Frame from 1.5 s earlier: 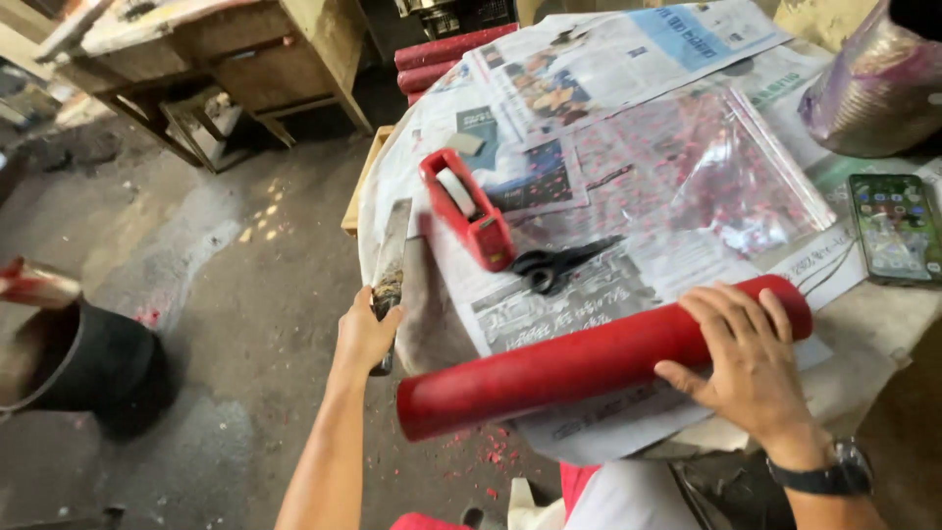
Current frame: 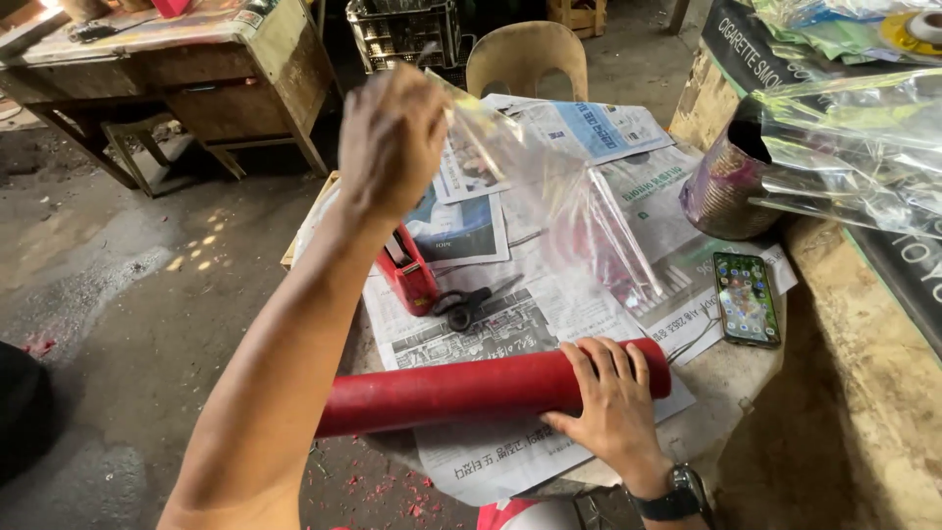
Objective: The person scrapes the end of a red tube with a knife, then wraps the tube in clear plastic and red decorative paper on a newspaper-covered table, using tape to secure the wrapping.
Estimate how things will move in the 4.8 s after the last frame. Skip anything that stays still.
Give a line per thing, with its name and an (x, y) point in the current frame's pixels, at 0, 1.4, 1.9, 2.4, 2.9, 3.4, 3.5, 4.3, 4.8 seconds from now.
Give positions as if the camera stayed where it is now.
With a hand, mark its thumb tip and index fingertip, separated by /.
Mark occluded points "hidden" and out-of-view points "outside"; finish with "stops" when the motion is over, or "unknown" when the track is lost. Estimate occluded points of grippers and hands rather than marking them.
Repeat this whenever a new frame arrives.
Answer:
clear plastic sheet with pink dots: (537, 191) (407, 419) (471, 426) (474, 419) (515, 399) (492, 411) (464, 358) (461, 376) (466, 372)
right hand: (545, 419)/(566, 346) (563, 312)/(558, 309) (749, 407)/(744, 394) (719, 407)/(754, 385) (666, 385)/(698, 364) (676, 333)/(674, 346) (669, 280)/(673, 288) (658, 362)/(667, 367) (647, 374)/(651, 355)

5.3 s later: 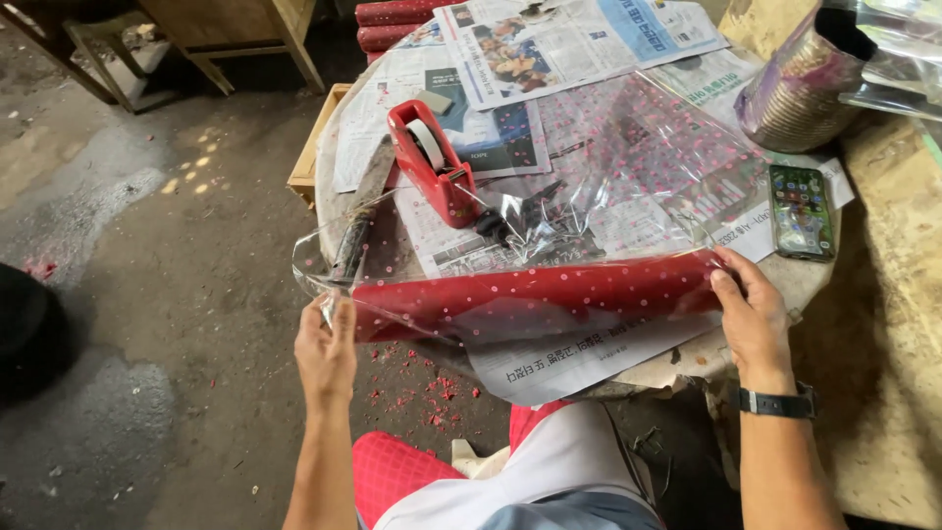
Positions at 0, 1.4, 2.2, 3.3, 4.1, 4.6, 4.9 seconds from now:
red tube: (533, 297) (533, 297) (558, 305) (537, 307) (535, 295) (535, 293) (540, 289)
clear plastic sheet with pink dots: (523, 265) (530, 276) (548, 285) (536, 273) (538, 265) stops
left hand: (343, 305)/(334, 295) (312, 318)/(311, 322) (499, 336)/(481, 298) (519, 326)/(505, 281) (516, 307)/(503, 263) (518, 312)/(500, 260) (524, 308)/(503, 257)
right hand: (718, 274)/(719, 248) (744, 297)/(750, 301) (747, 297)/(757, 300) (747, 306)/(746, 305) (730, 289)/(733, 284) (734, 295)/(738, 296) (736, 298)/(743, 299)

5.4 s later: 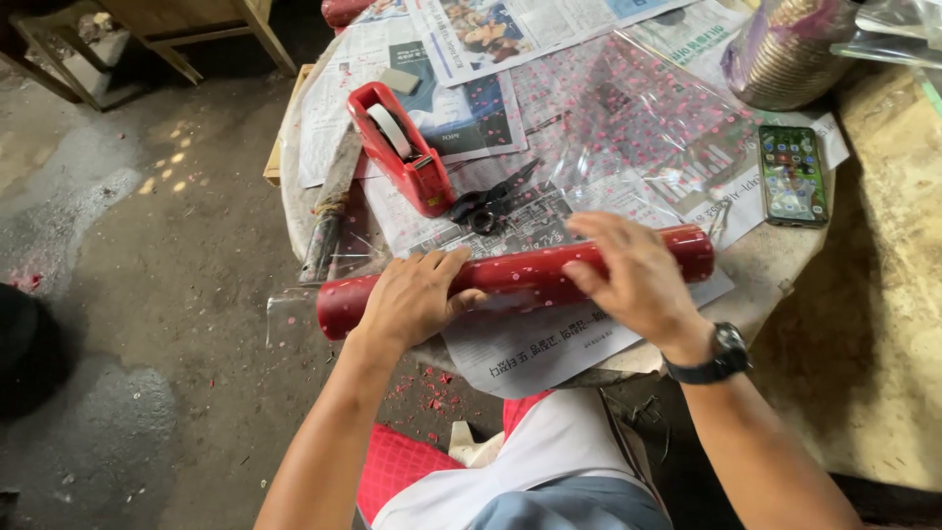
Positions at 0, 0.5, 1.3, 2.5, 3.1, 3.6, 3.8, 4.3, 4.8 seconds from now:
red tube: (515, 281) (519, 267) (516, 250) (514, 285) (505, 281) (504, 281) (505, 281) stops
clear plastic sheet with pink dots: (503, 258) (499, 245) (497, 227) (496, 253) stops
small piece of clear tape: hidden hidden hidden hidden hidden hidden (387, 144) (388, 190) (461, 279)
left hand: (484, 292)/(467, 250) (467, 297)/(449, 247) (445, 296)/(439, 228) (423, 336)/(395, 265) (438, 182)/(405, 168) (400, 153)/(394, 166) (388, 137)/(388, 147) (391, 198)/(392, 205) (478, 288)/(457, 262)
right hand: (566, 266)/(568, 224) (529, 252)/(536, 230) (556, 281)/(515, 209) (548, 313)/(505, 247) (547, 311)/(502, 246) (539, 312)/(503, 247) (537, 309)/(506, 246) (545, 312)/(505, 249) (544, 313)/(505, 254)

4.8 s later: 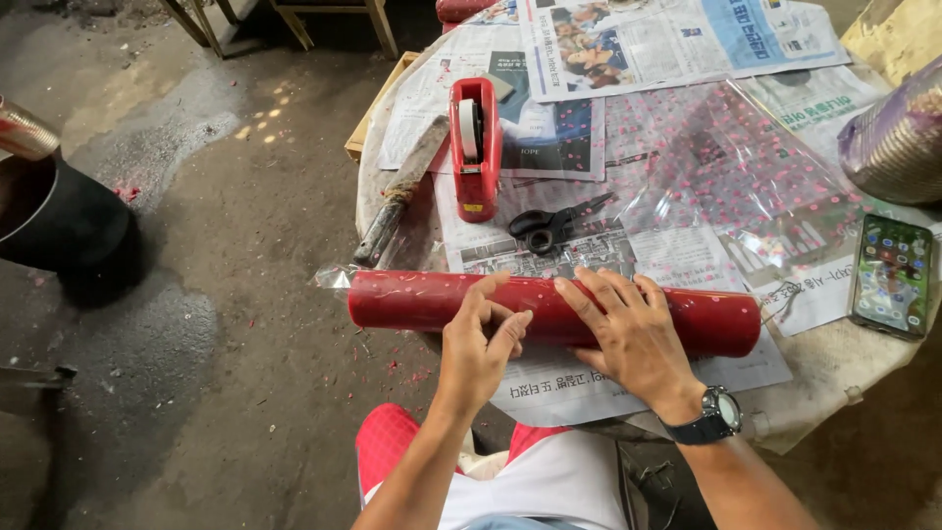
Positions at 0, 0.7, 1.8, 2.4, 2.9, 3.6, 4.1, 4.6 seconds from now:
red tube: (553, 311) (552, 313) (542, 315) (538, 319) (540, 315) (538, 328) (532, 369) (539, 376)
clear plastic sheet with pink dots: (545, 286) (543, 286) (532, 288) (531, 291) (533, 288) (529, 300) (526, 332) (530, 344)
small piece of clear tape: (508, 299) (530, 309) hidden hidden hidden hidden hidden hidden
left hand: (523, 312)/(509, 280) (528, 305)/(536, 302) (527, 360)/(507, 312) (533, 335)/(539, 333) (537, 359)/(546, 351) (523, 405)/(517, 359) (487, 400)/(479, 325) (427, 415)/(447, 330)
right hand: (580, 351)/(557, 285) (569, 347)/(558, 287) (571, 355)/(554, 285) (571, 358)/(555, 291) (587, 346)/(559, 285) (565, 372)/(551, 303) (595, 420)/(603, 356) (628, 434)/(631, 349)

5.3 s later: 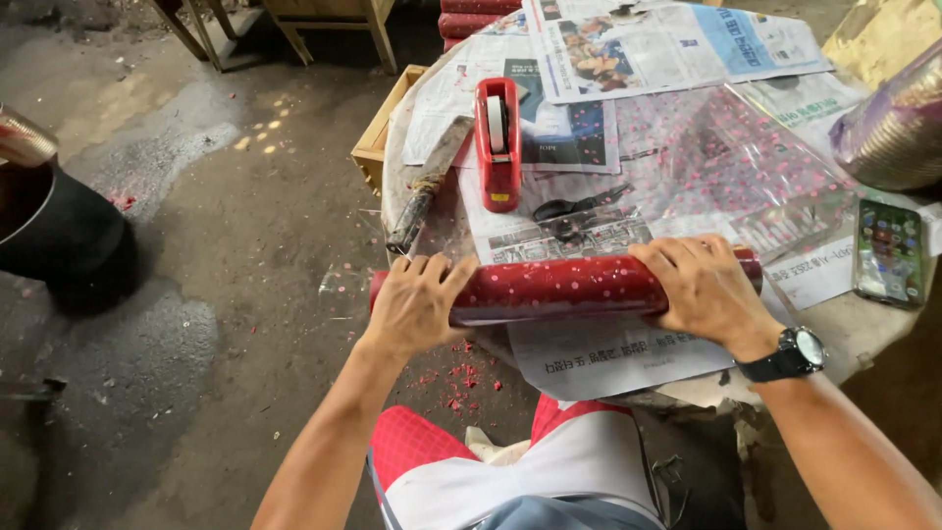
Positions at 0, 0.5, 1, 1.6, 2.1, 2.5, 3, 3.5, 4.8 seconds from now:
red tube: (565, 287) (555, 279) (562, 281) (566, 286) (564, 291) (566, 305) (562, 315) (572, 315) (570, 340)
clear plastic sheet with pink dots: (555, 268) (547, 263) (553, 266) (559, 268) (556, 274) (557, 288) (554, 297) (564, 303) (560, 338)
left hand: (481, 326)/(473, 257) (569, 410)/(570, 339) (527, 405)/(521, 340) (432, 337)/(399, 306) (542, 321)/(519, 255) (526, 340)/(498, 277) (516, 357)/(500, 278) (514, 357)/(502, 279) (480, 382)/(490, 293)
right hand: (647, 306)/(631, 251) (638, 307)/(619, 246) (641, 308)/(619, 247) (643, 318)/(624, 247) (623, 332)/(630, 250) (617, 348)/(642, 271) (678, 339)/(674, 274) (607, 334)/(614, 277) (617, 385)/(614, 316)

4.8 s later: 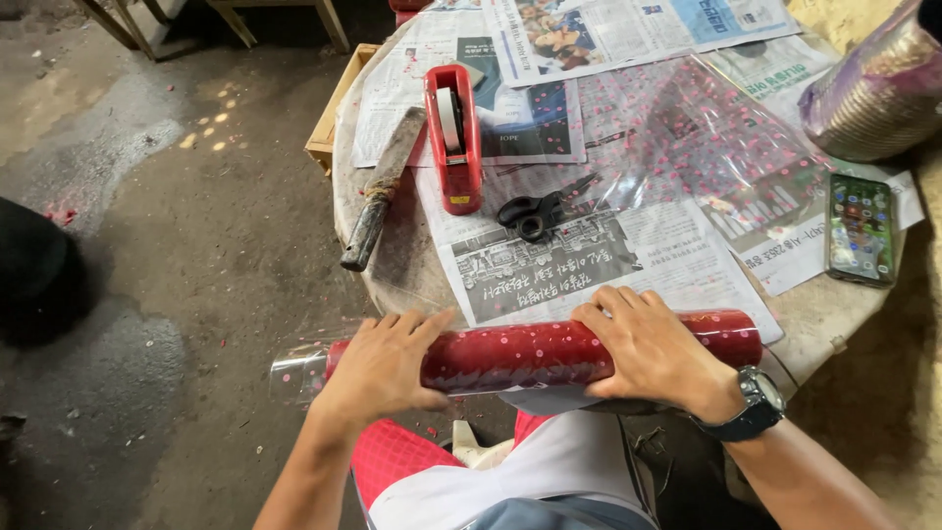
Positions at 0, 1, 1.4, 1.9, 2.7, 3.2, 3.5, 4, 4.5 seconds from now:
red tube: (542, 355) (529, 309) (530, 331) (528, 339) (529, 339) (528, 345) (536, 351) (534, 360) (537, 365)
clear plastic sheet with pink dots: (531, 353) (521, 309) (523, 331) (520, 340) (522, 339) (520, 345) (529, 352) (526, 360) (529, 365)
left hand: (449, 411)/(454, 312) (447, 362)/(438, 290) (465, 341)/(436, 300) (471, 364)/(438, 317) (441, 313)/(422, 309) (437, 323)/(413, 313) (244, 304)/(215, 318) (488, 347)/(463, 341) (489, 354)/(461, 357)
right hand: (594, 395)/(587, 324) (575, 340)/(555, 272) (560, 348)/(567, 293) (571, 307)/(576, 290) (580, 293)/(583, 288) (574, 299)/(577, 291) (578, 313)/(580, 299) (582, 322)/(584, 309) (685, 286)/(700, 286)

